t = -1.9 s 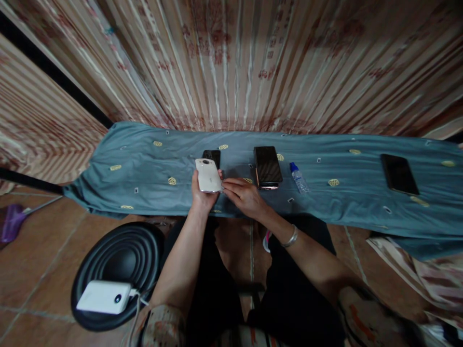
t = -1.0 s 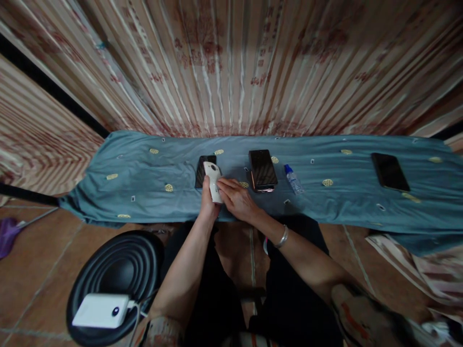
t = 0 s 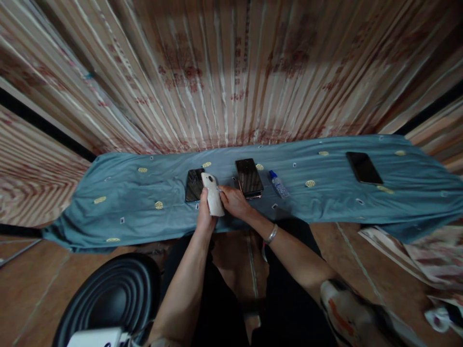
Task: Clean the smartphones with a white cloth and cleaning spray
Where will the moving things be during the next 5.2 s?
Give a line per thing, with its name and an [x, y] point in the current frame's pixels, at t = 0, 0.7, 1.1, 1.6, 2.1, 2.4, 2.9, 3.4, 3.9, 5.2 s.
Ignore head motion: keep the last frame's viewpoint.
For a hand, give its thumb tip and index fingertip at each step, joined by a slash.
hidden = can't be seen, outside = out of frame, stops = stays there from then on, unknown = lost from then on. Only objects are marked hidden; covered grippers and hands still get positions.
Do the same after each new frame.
white smartphone: [213, 195] [221, 188] [232, 186] [245, 183] [251, 177] [252, 176] [249, 173] stops
white cleaning cloth: hidden [239, 214] [245, 218] [255, 215] [262, 206] [262, 203] [262, 197] [260, 199] [260, 200] [224, 194]
left hand: [205, 186]/[214, 187] [214, 180]/[225, 185] [234, 180]/[236, 184] [240, 181]/[239, 180] [252, 189]/[242, 176] [251, 192]/[240, 176] [247, 190]/[240, 176] [247, 190]/[242, 176] [246, 191]/[242, 177] [218, 192]/[217, 193]
right hand: [221, 193]/[215, 189] [229, 209]/[224, 202] [233, 211]/[232, 204] [250, 200]/[246, 205] [259, 191]/[256, 194] [259, 188]/[256, 191] [258, 184]/[259, 194] [258, 186]/[262, 197] [257, 188]/[257, 195] [230, 189]/[220, 182]

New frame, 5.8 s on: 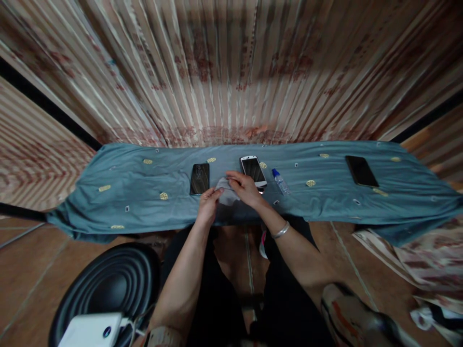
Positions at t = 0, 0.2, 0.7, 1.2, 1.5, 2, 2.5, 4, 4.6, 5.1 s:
white cleaning cloth: [226, 192] [224, 195] [221, 197] [216, 199] [214, 203] [210, 208] [210, 208] [216, 201] stops
clear spray bottle with blue cap: [280, 182] [280, 182] [279, 182] [284, 172] [250, 196] [226, 209] [229, 203] [230, 214] stops
left hand: [226, 189]/[224, 190] [221, 192]/[218, 191] [217, 190]/[215, 195] [212, 194]/[212, 194] [208, 194]/[205, 198] [201, 203]/[201, 202] [202, 201]/[201, 204] [217, 206]/[216, 196] stops
right hand: [229, 181]/[223, 174] [238, 172]/[234, 166] [280, 173]/[287, 166] [278, 166]/[279, 171] [248, 184]/[244, 186] [218, 202]/[223, 200] [218, 202]/[222, 200] [224, 204]/[224, 190] [224, 210]/[219, 194] [223, 209]/[220, 194]

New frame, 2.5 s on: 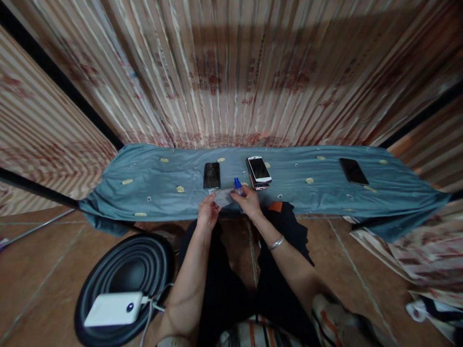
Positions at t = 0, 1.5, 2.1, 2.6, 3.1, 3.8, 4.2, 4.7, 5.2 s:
white cleaning cloth: [223, 198] [228, 192] [228, 192] [227, 193] [227, 193] [227, 194] [227, 196] [226, 196] [233, 184]
clear spray bottle with blue cap: [240, 193] [241, 202] [241, 201] [240, 201] [250, 193] [280, 177] stops
left hand: [217, 192]/[215, 194] [229, 196]/[228, 188] [231, 197]/[230, 188] [230, 196]/[229, 188] [225, 195]/[223, 187] [223, 194]/[221, 187] [219, 194]/[220, 188] [216, 192]/[217, 189] [221, 186]/[209, 173]
right hand: [231, 193]/[233, 192] [235, 194]/[234, 183] [235, 200]/[230, 187] [234, 199]/[230, 187] [248, 195]/[248, 178] [278, 178]/[282, 167] [234, 178]/[234, 171] [227, 191]/[228, 192] [234, 181]/[234, 180]

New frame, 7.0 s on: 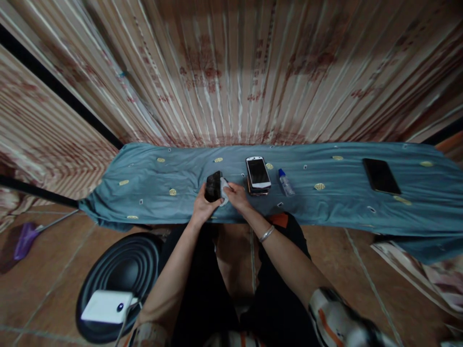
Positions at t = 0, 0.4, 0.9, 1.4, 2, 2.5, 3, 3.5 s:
black smartphone with cracked screen: [213, 187] [214, 188] [212, 190] [213, 188] [218, 190] [219, 190] [219, 191] [219, 197]
white cleaning cloth: [224, 190] [225, 192] [225, 189] [226, 185] [225, 179] [218, 181] [219, 182] [222, 179]
left hand: [224, 199]/[207, 183] [207, 189]/[206, 189] [204, 189]/[207, 188] [205, 186]/[213, 185] [209, 184]/[219, 184] unknown
right hand: [224, 188]/[223, 192] [222, 188]/[225, 195] [222, 190]/[224, 194] [225, 186]/[223, 190] [228, 186]/[220, 178] [212, 201]/[210, 185] [215, 198]/[211, 185] [217, 193]/[215, 180]

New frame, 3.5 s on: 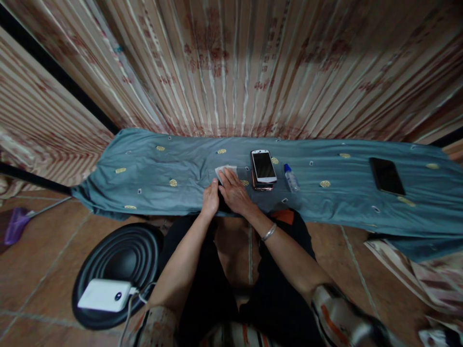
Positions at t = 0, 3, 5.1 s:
left hand: [217, 177]/[221, 190] [208, 175]/[217, 180] [212, 175]/[224, 179]

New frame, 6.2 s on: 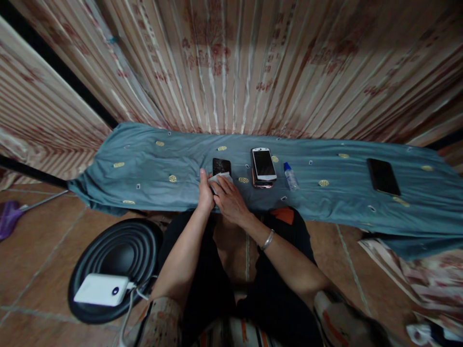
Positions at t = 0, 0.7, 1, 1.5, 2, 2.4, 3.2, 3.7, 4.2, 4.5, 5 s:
black smartphone with cracked screen: [221, 173] [220, 172] [218, 172] [220, 172] [213, 172] [209, 173] [221, 179] [226, 182] [228, 186] stops
white cleaning cloth: [219, 177] [219, 179] [218, 180] [218, 179] [217, 184] [222, 181] [227, 175] [234, 169] stops
left hand: [200, 169]/[216, 175] [198, 166]/[217, 176] [196, 166]/[218, 176] [198, 166]/[220, 175] [187, 167]/[208, 172] [182, 166]/[204, 168] [199, 167]/[220, 169] [208, 167]/[229, 171] [216, 169]/[231, 173] stops
right hand: [214, 196]/[210, 182] [217, 195]/[211, 182] [216, 197]/[209, 184] [217, 196]/[211, 183] [215, 202]/[208, 190] [222, 196]/[216, 184] [227, 188]/[226, 173] [231, 180]/[232, 167] [232, 178]/[234, 164] [230, 178]/[231, 165] [232, 174]/[232, 163]

